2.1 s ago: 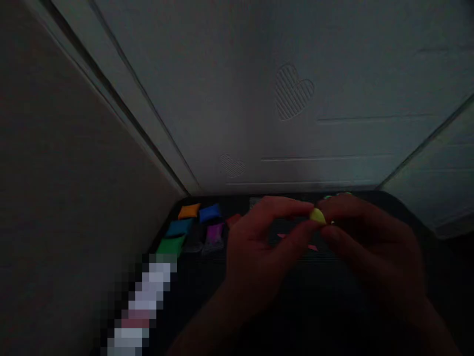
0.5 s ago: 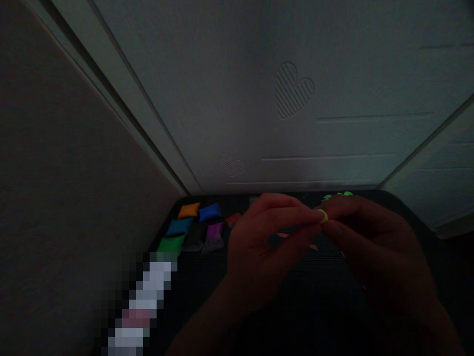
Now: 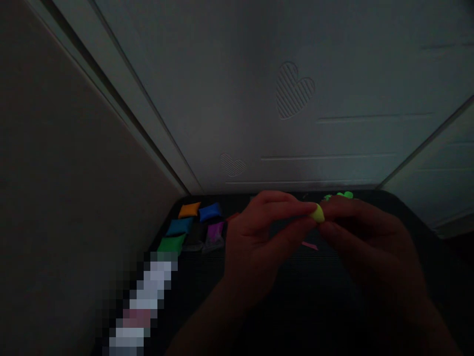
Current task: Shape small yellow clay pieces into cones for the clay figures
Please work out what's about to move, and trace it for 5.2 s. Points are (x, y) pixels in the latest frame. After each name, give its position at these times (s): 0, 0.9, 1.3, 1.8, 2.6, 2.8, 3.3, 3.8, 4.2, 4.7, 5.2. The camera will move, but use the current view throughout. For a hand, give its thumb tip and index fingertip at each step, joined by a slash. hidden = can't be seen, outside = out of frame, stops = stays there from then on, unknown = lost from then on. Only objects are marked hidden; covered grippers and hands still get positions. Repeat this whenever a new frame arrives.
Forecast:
left hand: (306, 227)/(312, 208) (309, 226)/(316, 208) (310, 225)/(324, 215) (306, 224)/(315, 207) (306, 219)/(311, 205) (305, 219)/(313, 211) (306, 220)/(316, 209) (308, 220)/(316, 204) (309, 222)/(318, 210) (309, 224)/(318, 212) (307, 225)/(318, 214)

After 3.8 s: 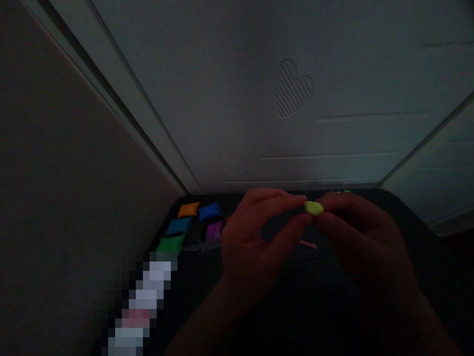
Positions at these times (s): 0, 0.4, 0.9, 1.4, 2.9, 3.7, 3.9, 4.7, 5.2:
small yellow clay piece: (314, 208) (314, 207) (314, 210) (313, 209) (316, 211) (301, 211) (303, 211) (303, 208) (305, 206)
left hand: (307, 218)/(315, 203) (308, 220)/(316, 208) (308, 222)/(316, 210) (306, 224)/(316, 213) (305, 223)/(318, 211) (294, 205)/(295, 201) (301, 208)/(297, 202) (302, 210)/(297, 207) (307, 212)/(299, 205)
right hand: (316, 218)/(316, 210) (313, 222)/(312, 212) (314, 221)/(314, 214) (315, 217)/(312, 212) (314, 224)/(318, 213) (312, 231)/(313, 216) (302, 230)/(304, 218) (311, 219)/(316, 204) (309, 221)/(311, 210)

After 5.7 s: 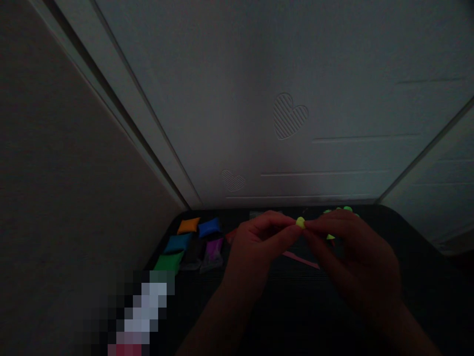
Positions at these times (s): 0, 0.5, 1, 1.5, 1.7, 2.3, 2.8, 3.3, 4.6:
small yellow clay piece: (301, 222) (301, 224) (309, 236) (313, 240) (312, 241) (315, 247) (315, 245) (314, 236) (307, 232)
left hand: (298, 231)/(297, 226) (298, 232)/(297, 227) (306, 241)/(307, 236) (310, 247)/(309, 242) (311, 249)/(310, 244) (314, 259)/(312, 251) (308, 250)/(313, 244) (304, 238)/(308, 237) (299, 238)/(302, 230)
right hand: (307, 237)/(304, 229) (308, 235)/(308, 226) (315, 235)/(310, 234) (317, 239)/(314, 234) (315, 239)/(313, 236) (319, 244)/(315, 243) (315, 244)/(313, 241) (319, 243)/(318, 222) (310, 247)/(311, 237)

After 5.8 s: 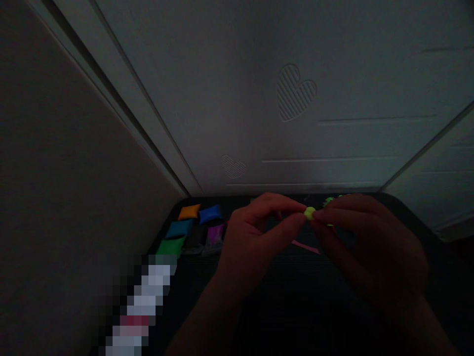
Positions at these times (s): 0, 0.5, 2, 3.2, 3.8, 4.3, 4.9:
small yellow clay piece: (310, 213) (307, 212) (314, 225) (313, 213) (316, 213) (318, 210) (319, 209)
left hand: (304, 218)/(306, 211) (303, 217)/(301, 213) (315, 218)/(310, 217) (309, 216)/(304, 205) (311, 215)/(305, 208) (310, 216)/(312, 206) (311, 224)/(325, 209)
right hand: (313, 226)/(315, 217) (313, 230)/(310, 217) (316, 228)/(314, 226) (313, 230)/(311, 220) (314, 226)/(317, 222) (318, 222)/(318, 223) (323, 217)/(317, 216)

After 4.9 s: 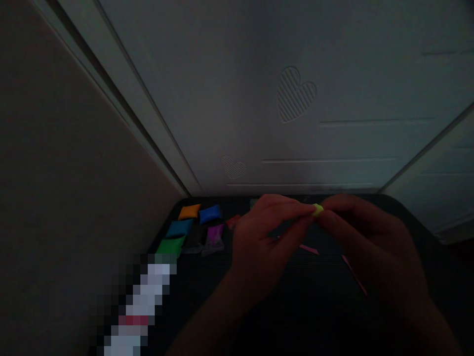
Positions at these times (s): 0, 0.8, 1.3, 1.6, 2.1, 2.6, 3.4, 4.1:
small yellow clay piece: (318, 210) (316, 213) (320, 216) (319, 214) (318, 214) (316, 215) (323, 228) (320, 224)
left hand: (310, 224)/(324, 210) (309, 223)/(316, 210) (311, 227)/(326, 216) (311, 228)/(327, 217) (312, 227)/(324, 218) (309, 228)/(319, 222) (318, 238)/(327, 227) (317, 236)/(315, 209)
right hand: (322, 218)/(315, 216) (321, 225)/(315, 218) (321, 223)/(318, 218) (318, 227)/(317, 222) (321, 223)/(320, 217) (317, 230)/(322, 225) (323, 238)/(324, 232) (328, 240)/(328, 233)

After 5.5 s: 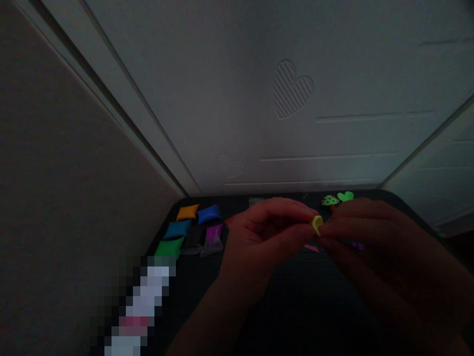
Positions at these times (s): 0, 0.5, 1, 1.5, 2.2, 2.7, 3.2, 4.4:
small yellow clay piece: (317, 224) (319, 224) (319, 224) (320, 223) (320, 221) (318, 221) (317, 220) (315, 215)
left hand: (314, 232)/(314, 220) (316, 227)/(311, 214) (317, 229)/(311, 215) (313, 232)/(320, 218) (310, 226)/(317, 214) (310, 223)/(312, 213) (311, 221)/(309, 212) (307, 218)/(307, 209)
right hand: (322, 246)/(318, 237) (323, 242)/(321, 234) (323, 246)/(323, 234) (319, 240)/(324, 229) (320, 236)/(318, 226) (319, 236)/(321, 232) (319, 235)/(319, 229) (318, 227)/(316, 220)

